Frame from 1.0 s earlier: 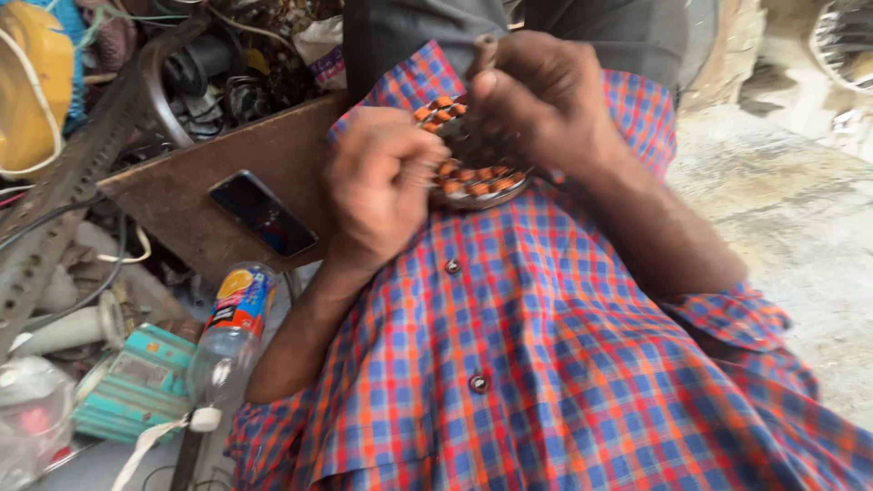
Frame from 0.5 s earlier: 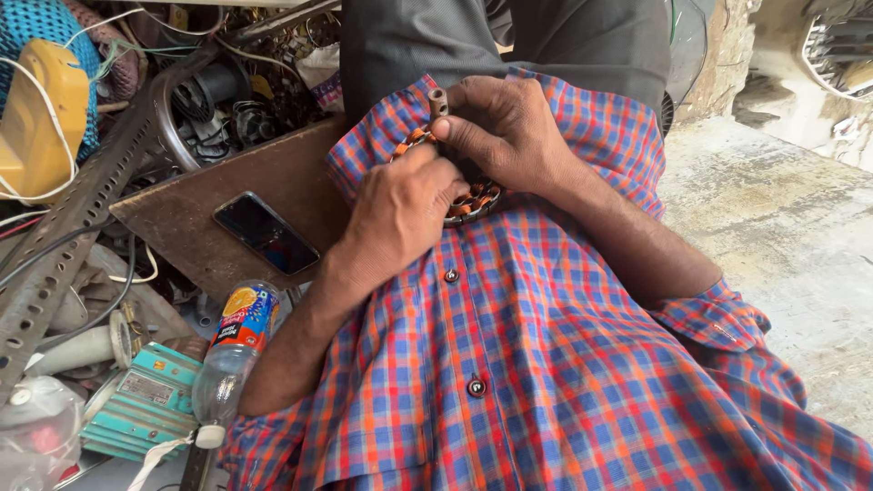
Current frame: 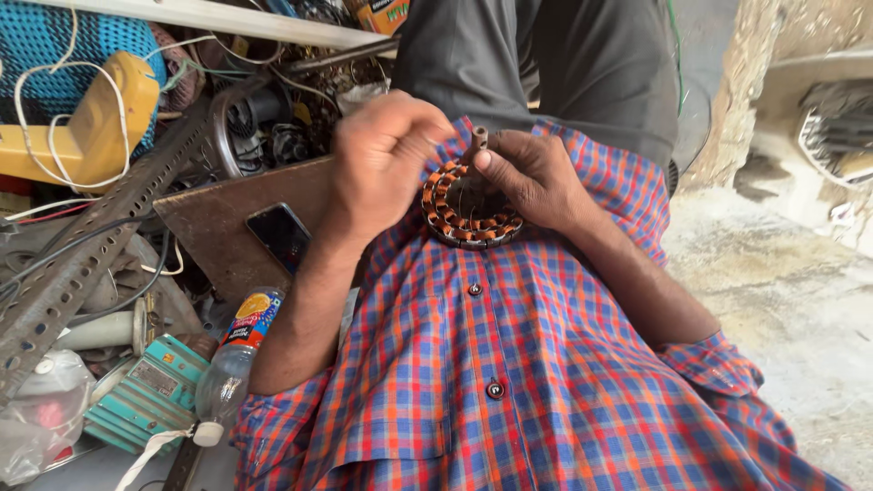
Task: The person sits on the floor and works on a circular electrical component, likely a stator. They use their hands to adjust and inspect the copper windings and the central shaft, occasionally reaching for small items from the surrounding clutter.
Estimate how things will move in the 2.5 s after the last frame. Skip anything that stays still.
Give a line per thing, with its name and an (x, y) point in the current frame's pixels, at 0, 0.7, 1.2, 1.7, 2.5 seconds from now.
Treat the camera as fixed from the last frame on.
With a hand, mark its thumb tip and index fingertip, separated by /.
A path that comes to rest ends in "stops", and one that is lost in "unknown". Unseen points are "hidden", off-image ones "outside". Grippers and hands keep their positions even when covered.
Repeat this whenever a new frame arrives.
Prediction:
round stator with copper windings and central shaft: (472, 202) (472, 206) (471, 201) (470, 190) (482, 174)
left hand: (439, 126)/(438, 131) (454, 217)/(447, 213) (464, 209)/(455, 206) (447, 197)/(405, 127) (510, 213)/(467, 115)
right hand: (479, 155)/(471, 155) (474, 159)/(471, 156) (494, 179)/(494, 161) (506, 129)/(501, 132) (522, 162)/(512, 155)

